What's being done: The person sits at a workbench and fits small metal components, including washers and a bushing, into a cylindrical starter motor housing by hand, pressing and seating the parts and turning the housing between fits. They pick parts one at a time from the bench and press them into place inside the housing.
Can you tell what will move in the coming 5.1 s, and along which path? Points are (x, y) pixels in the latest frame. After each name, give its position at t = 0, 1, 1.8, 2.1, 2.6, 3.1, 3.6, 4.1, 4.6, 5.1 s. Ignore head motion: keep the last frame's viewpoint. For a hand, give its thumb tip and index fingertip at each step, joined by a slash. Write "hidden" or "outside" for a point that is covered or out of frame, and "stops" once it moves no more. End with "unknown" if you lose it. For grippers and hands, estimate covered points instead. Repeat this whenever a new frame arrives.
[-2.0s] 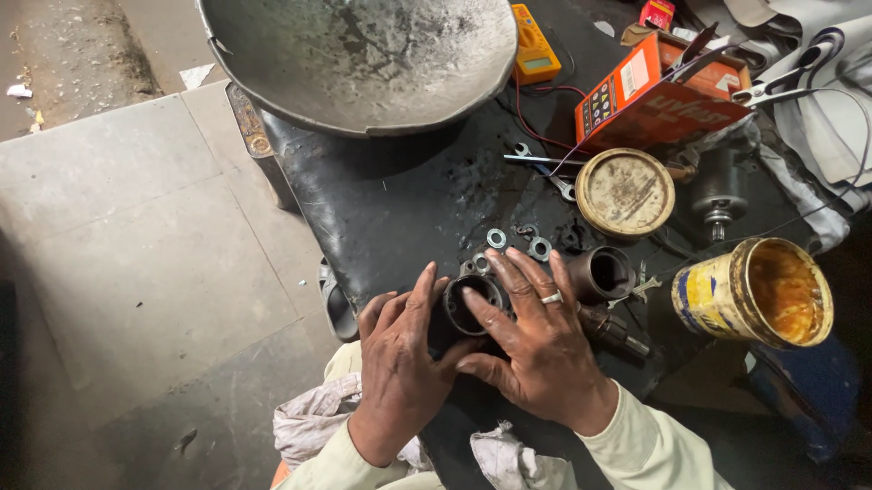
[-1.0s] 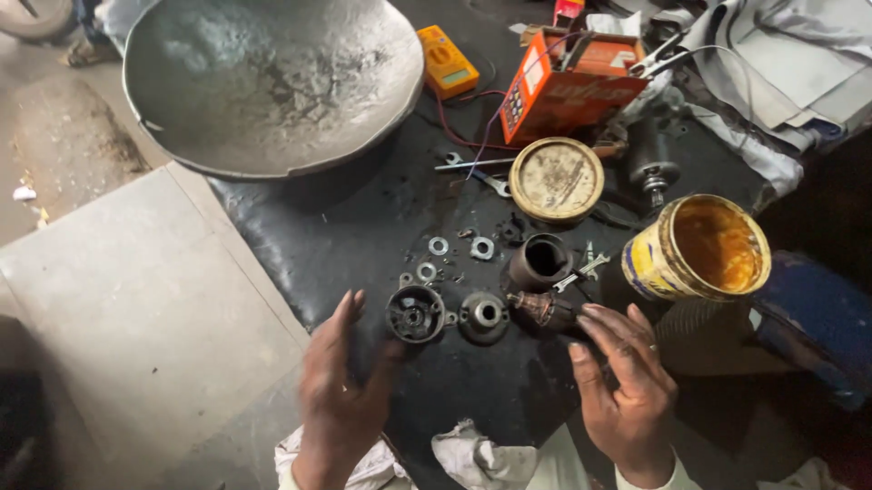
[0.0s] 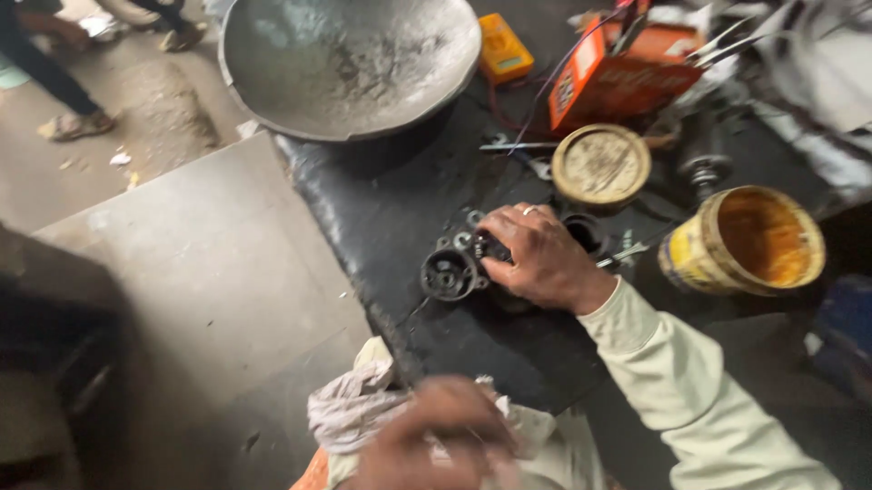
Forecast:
small terminal bolt with carbon brush: (488, 246) (468, 349) (474, 343) (474, 343) (475, 337) (474, 337) (485, 330) stops
small brass-coloured nut: hidden (475, 349) hidden hidden hidden (492, 335) (503, 329) hidden hidden hidden
left hand: (450, 473)/(452, 450) (450, 354)/(457, 339) (458, 351)/(463, 336) (461, 349)/(465, 337) (463, 350)/(467, 337) (447, 345)/(449, 330) (460, 339)/(463, 328) (470, 344)/(474, 330) (467, 338)/(471, 328) (472, 336)/(475, 326)
right hand: (489, 267)/(482, 234) (480, 363)/(475, 346) (489, 350)/(482, 335) (491, 350)/(483, 334) (492, 342)/(483, 336) (509, 330)/(508, 316) (503, 340)/(500, 326) (506, 346)/(501, 334) (497, 342)/(493, 329) (500, 339)/(494, 326)

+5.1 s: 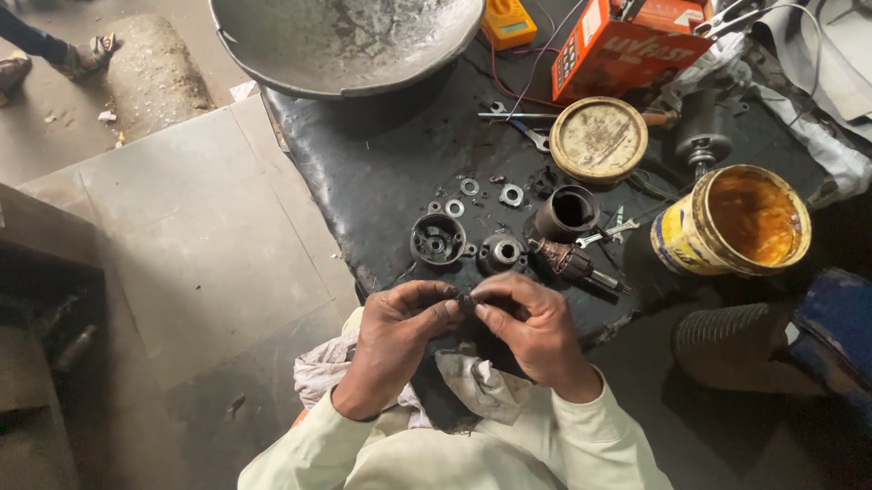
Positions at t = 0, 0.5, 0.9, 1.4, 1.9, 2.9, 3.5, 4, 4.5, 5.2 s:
small terminal bolt with carbon brush: (465, 299) (465, 300) (465, 300) (461, 300) (459, 299) (459, 300) (454, 293) (440, 296) (454, 305) hidden
small brass-coloured nut: hidden (475, 297) (473, 299) hidden hidden hidden hidden (473, 330) stops
left hand: (452, 304)/(457, 295) (449, 305)/(454, 295) (447, 306)/(453, 295) (446, 304)/(451, 295) (447, 304)/(450, 293) (441, 300)/(448, 294) (432, 293)/(444, 288) (421, 293)/(431, 287) (433, 303)/(443, 294) (415, 254)/(396, 242)
right hand: (480, 309)/(476, 295) (482, 306)/(478, 285) (482, 311)/(477, 297) (478, 304)/(474, 291) (477, 303)/(472, 298) (487, 303)/(489, 287) (484, 302)/(483, 284) (486, 306)/(488, 280) (472, 317)/(472, 295) (459, 324)/(457, 303)

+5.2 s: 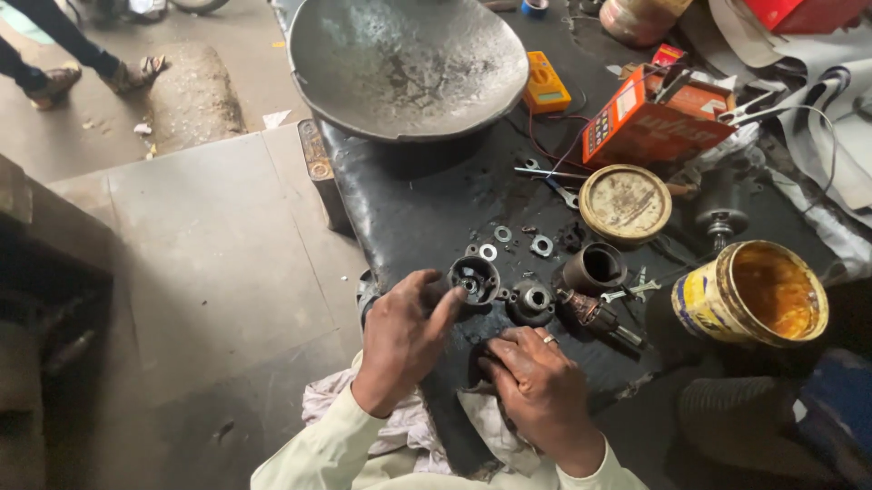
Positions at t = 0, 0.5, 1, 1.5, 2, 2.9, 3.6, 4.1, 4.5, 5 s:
round metal starter motor end housing: (471, 282) (464, 289) (466, 291) (469, 290) (466, 307) (467, 327) (474, 348) (476, 350) (482, 350) (484, 352)
left hand: (457, 290)/(437, 277) (450, 279)/(446, 275) (456, 288)/(442, 271) (458, 292)/(448, 264) (451, 308)/(452, 262) (459, 320)/(475, 289) (465, 341)/(490, 309) (466, 342)/(494, 305) (472, 346)/(500, 297) (475, 348)/(503, 300)
right hand: (489, 362)/(490, 342) (500, 375)/(497, 354) (522, 345)/(522, 329) (549, 271)/(554, 262) (515, 252)/(515, 244) (502, 324)/(501, 309) (500, 342)/(493, 325) (495, 346)/(496, 326) (507, 333)/(507, 328) (505, 339)/(496, 331)

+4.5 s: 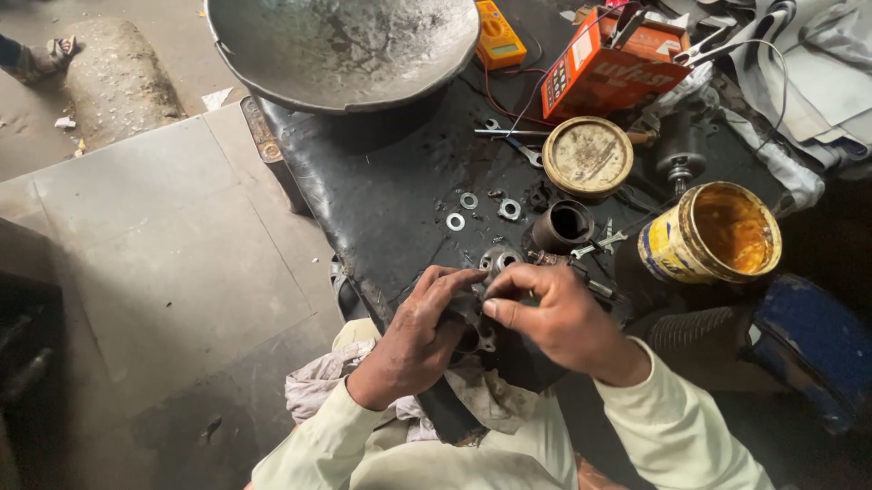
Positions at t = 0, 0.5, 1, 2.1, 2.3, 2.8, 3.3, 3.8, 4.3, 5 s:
round metal starter motor end housing: (466, 324) (470, 325) (462, 322) (454, 296) (435, 271) (434, 284) (430, 291) (421, 290) (425, 302) (445, 303)
small terminal bolt with carbon brush: hidden hidden hidden hidden (566, 276) (545, 287) (524, 297) (537, 291) (524, 280) (513, 272)
left hand: (455, 324)/(479, 271) (459, 325)/(483, 273) (455, 314)/(473, 265) (444, 290)/(459, 263) (430, 261)/(428, 239) (430, 261)/(421, 258) (423, 269)/(419, 258) (442, 320)/(405, 235) (435, 341)/(407, 239) (440, 341)/(406, 235)
right hand: (490, 307)/(489, 301) (488, 313)/(478, 305) (500, 324)/(480, 309) (530, 294)/(517, 263) (572, 283)/(563, 264) (507, 323)/(506, 296) (532, 305)/(522, 294) (542, 298)/(529, 283) (538, 274)/(533, 256) (529, 274)/(517, 267)

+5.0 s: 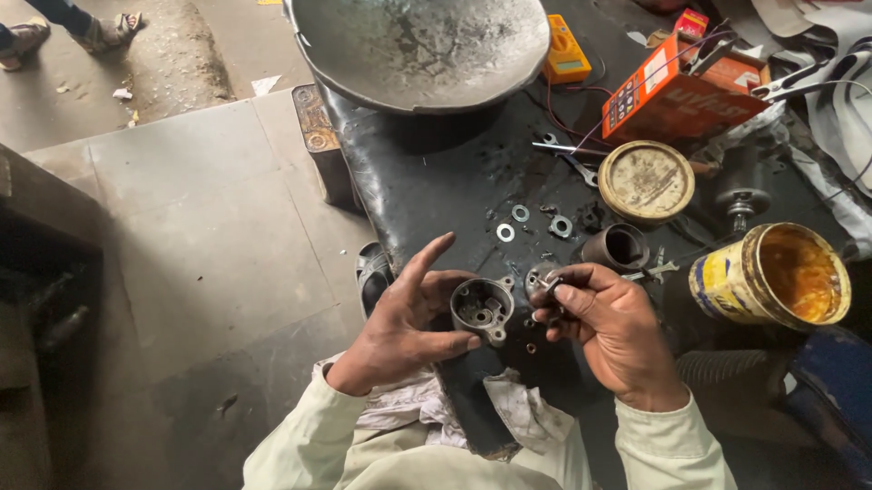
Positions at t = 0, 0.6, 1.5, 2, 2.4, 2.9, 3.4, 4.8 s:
small terminal bolt with carbon brush: (550, 283) (489, 295) hidden hidden hidden (499, 304) hidden hidden
left hand: (473, 343)/(448, 234) (485, 341)/(466, 237) (484, 353)/(486, 251) (490, 352)/(486, 249) (490, 354)/(481, 247) (487, 350)/(457, 241) (490, 347)/(476, 255) (491, 343)/(479, 257)
right hand: (567, 287)/(555, 279) (500, 310)/(497, 293) (497, 313)/(496, 295) (494, 307)/(500, 293) (496, 303)/(503, 279) (511, 311)/(510, 297) (497, 307)/(505, 292) (496, 309)/(502, 289)

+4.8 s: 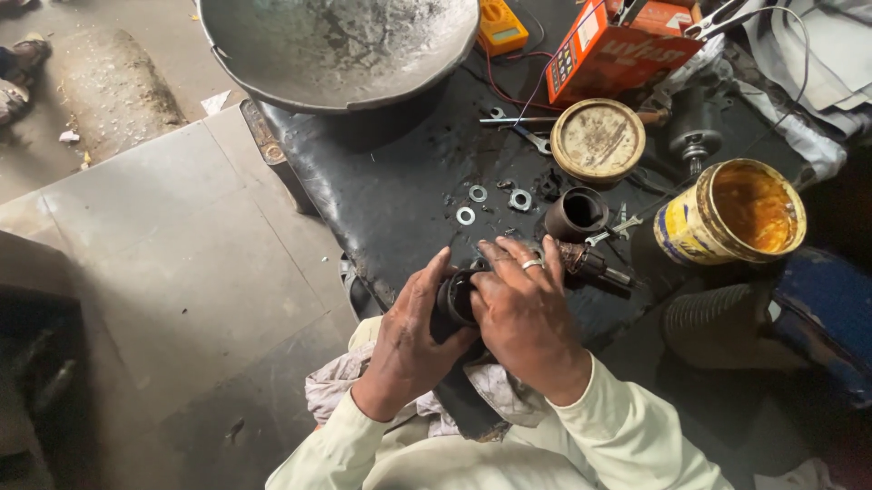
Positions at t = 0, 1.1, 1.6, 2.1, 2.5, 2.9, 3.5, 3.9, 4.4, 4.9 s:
round metal starter motor end housing: (461, 298) (467, 299) (474, 298) (469, 298) (459, 304) (460, 316) (430, 314) (427, 323) (449, 321) (458, 317)
small terminal bolt with carbon brush: hidden hidden hidden hidden (466, 283) (466, 294) (444, 280) (434, 285) (457, 289) (468, 285)
small silver washer: (510, 296) (510, 296) (510, 296) (510, 296) (510, 296) (510, 296) (510, 296) (510, 296) (510, 296) (537, 295)
left hand: (473, 332)/(444, 249) (480, 331)/(444, 242) (485, 333)/(444, 237) (478, 334)/(435, 234) (459, 335)/(412, 233) (458, 352)/(414, 243) (439, 313)/(431, 276) (426, 311)/(427, 284) (432, 312)/(443, 280) (445, 306)/(454, 276)
right hand: (473, 298)/(475, 276) (471, 289)/(476, 277) (478, 277)/(482, 264) (469, 285)/(474, 271) (477, 288)/(474, 267) (473, 316)/(470, 290) (454, 317)/(449, 290) (539, 278)/(537, 262) (535, 304)/(535, 285) (553, 298)/(548, 291)

